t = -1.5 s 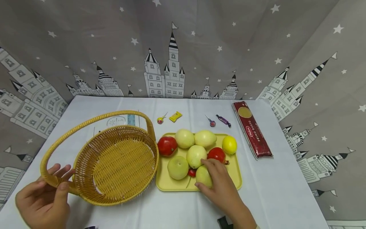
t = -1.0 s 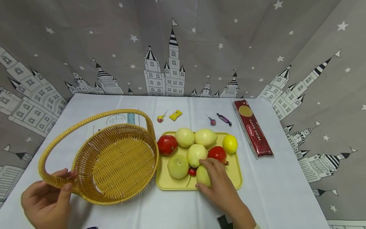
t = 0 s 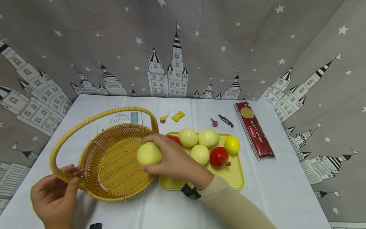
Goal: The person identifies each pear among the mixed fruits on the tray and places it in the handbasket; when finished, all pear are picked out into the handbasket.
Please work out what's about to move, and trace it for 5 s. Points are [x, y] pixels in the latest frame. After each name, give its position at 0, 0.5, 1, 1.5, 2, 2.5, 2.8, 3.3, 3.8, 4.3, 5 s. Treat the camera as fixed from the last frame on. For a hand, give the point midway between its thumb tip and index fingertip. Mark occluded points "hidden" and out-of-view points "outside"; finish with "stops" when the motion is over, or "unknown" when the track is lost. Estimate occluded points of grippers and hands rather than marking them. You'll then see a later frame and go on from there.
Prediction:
pale yellow-green pear: [149, 155] [105, 146] [105, 148] [105, 156] stops
pale yellow-green pear: [200, 155] [200, 155] [200, 155] [200, 155] [200, 155] [200, 155] [200, 157] [200, 160] [200, 150] [150, 145] [106, 140]
right hand: [136, 153] [91, 147] [92, 146] [90, 144] [135, 141] [191, 147] [191, 151] [188, 156] [188, 146] [138, 142] [92, 137]

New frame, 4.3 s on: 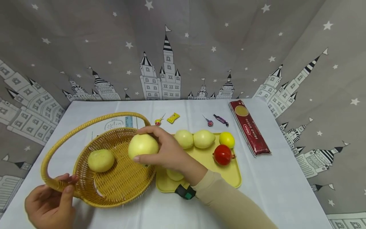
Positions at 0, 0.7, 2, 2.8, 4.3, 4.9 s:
pale yellow-green pear: [143, 148] [99, 145] [116, 151] stops
right hand: [131, 145] [85, 143] [97, 144] [142, 144] [171, 130] [172, 136]

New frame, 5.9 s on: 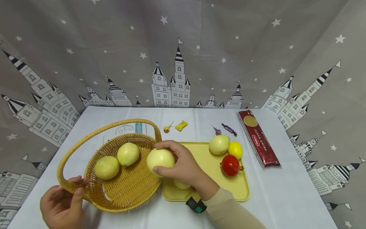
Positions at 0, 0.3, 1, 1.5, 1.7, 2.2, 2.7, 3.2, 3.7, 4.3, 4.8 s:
pale yellow-green pear: [160, 162] [133, 162] [116, 189] stops
pale yellow-green pear: [219, 144] [219, 144] [219, 144] [219, 144] [219, 144] [219, 144] [202, 146] [200, 144] [174, 146] [133, 171] [133, 175]
right hand: [149, 156] [120, 159] [103, 188] [111, 180] [148, 156] [199, 135] [190, 141] [189, 139] [160, 142] [118, 169] [117, 173]

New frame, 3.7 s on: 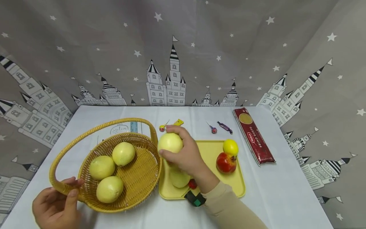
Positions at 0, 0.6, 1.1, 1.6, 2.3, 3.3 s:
pale yellow-green pear: [170, 146] [129, 171] [128, 175] [132, 181] stops
round greenish pear: [179, 177] [179, 177] [179, 177] [179, 177] [182, 178] [143, 165]
right hand: [156, 141] [113, 170] [112, 173] [121, 166] [166, 175] [130, 163]

